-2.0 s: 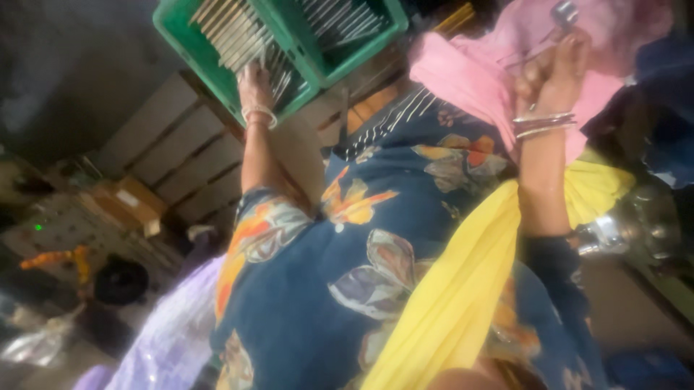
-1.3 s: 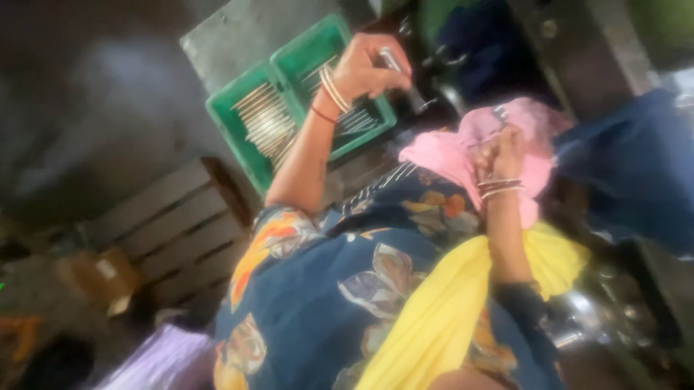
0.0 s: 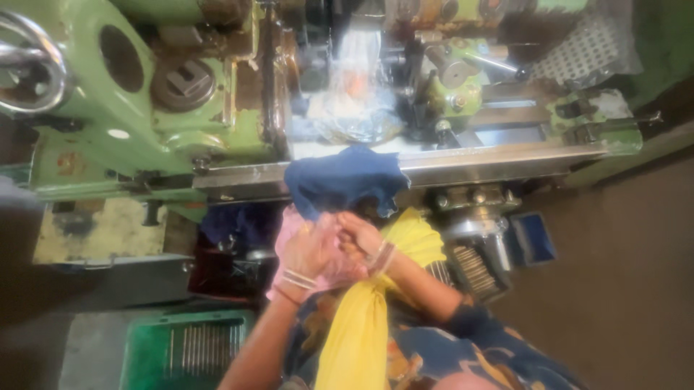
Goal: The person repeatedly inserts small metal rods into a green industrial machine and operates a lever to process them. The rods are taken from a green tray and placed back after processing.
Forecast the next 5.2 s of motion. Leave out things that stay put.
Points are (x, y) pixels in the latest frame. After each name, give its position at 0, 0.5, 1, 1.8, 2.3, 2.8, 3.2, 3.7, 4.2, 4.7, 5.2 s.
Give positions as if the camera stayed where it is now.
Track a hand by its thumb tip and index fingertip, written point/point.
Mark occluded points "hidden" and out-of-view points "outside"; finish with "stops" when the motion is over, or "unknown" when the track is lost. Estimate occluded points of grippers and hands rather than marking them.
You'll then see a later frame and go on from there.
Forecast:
thin metal rod: (306, 236) (307, 239) (335, 228) (373, 88) hidden hidden hidden hidden hidden (366, 74) (358, 76)
thin metal rod: hidden (362, 60) (362, 60) (362, 60) hidden hidden hidden hidden hidden hidden (367, 82)
small metal clamp: (334, 224) (363, 268) (382, 264) (348, 59) (350, 59) (346, 61) (349, 60) (348, 58) (349, 57) (338, 58) (334, 69)
left hand: (331, 233)/(327, 230) (368, 262)/(353, 259) (385, 260)/(375, 254) (356, 48)/(363, 57) (351, 46)/(347, 60) (347, 50)/(347, 63) (350, 47)/(351, 62) (349, 48)/(351, 61) (351, 47)/(356, 59) (338, 42)/(348, 54) (331, 55)/(339, 61)
right hand: (340, 219)/(337, 226) (353, 262)/(379, 279) (375, 268)/(384, 278) (536, 63)/(535, 51) (519, 71)/(518, 69) (520, 70)/(520, 71) (524, 82)/(521, 71) (524, 79)/(522, 71) (525, 83)/(521, 73) (518, 81)/(517, 81) (525, 74)/(521, 70)

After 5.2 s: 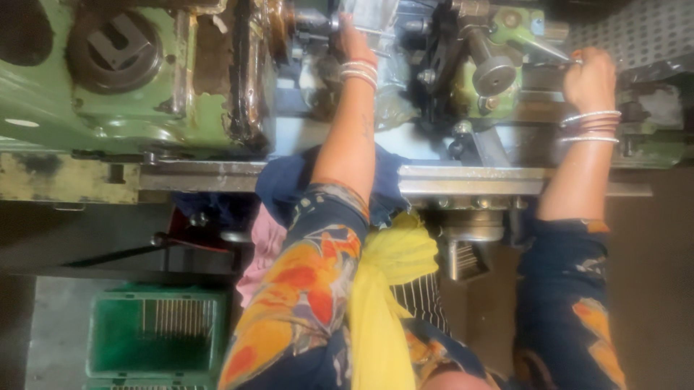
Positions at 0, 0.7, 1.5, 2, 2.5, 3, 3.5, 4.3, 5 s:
thin metal rod: (374, 53) (375, 50) hidden hidden (164, 220) (203, 276) (227, 249) (233, 296) (236, 303)
small metal clamp: hidden hidden hidden hidden (139, 235) (242, 246) (245, 227) (276, 207) (276, 202)
left hand: outside/(344, 5) outside (395, 35)/(383, 39) (397, 50)/(389, 42) (155, 216)/(147, 216) (240, 256)/(223, 249) (242, 246)/(230, 237) (227, 310)/(227, 301) (208, 389)/outside

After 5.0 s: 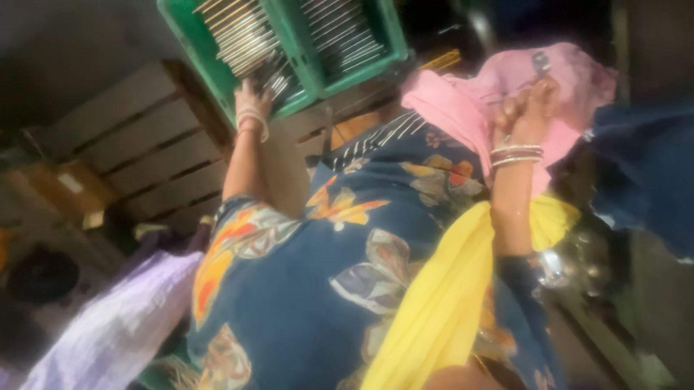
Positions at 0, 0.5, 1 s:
thin metal rod: (264, 85) (253, 55) (532, 68)
small metal clamp: (541, 63) (523, 62) (546, 85)
left hand: (273, 83)/(258, 75) (267, 55)/(263, 56) (508, 76)/(528, 64)
right hand: (545, 80)/(534, 82) (528, 66)/(519, 81) (549, 98)/(518, 115)

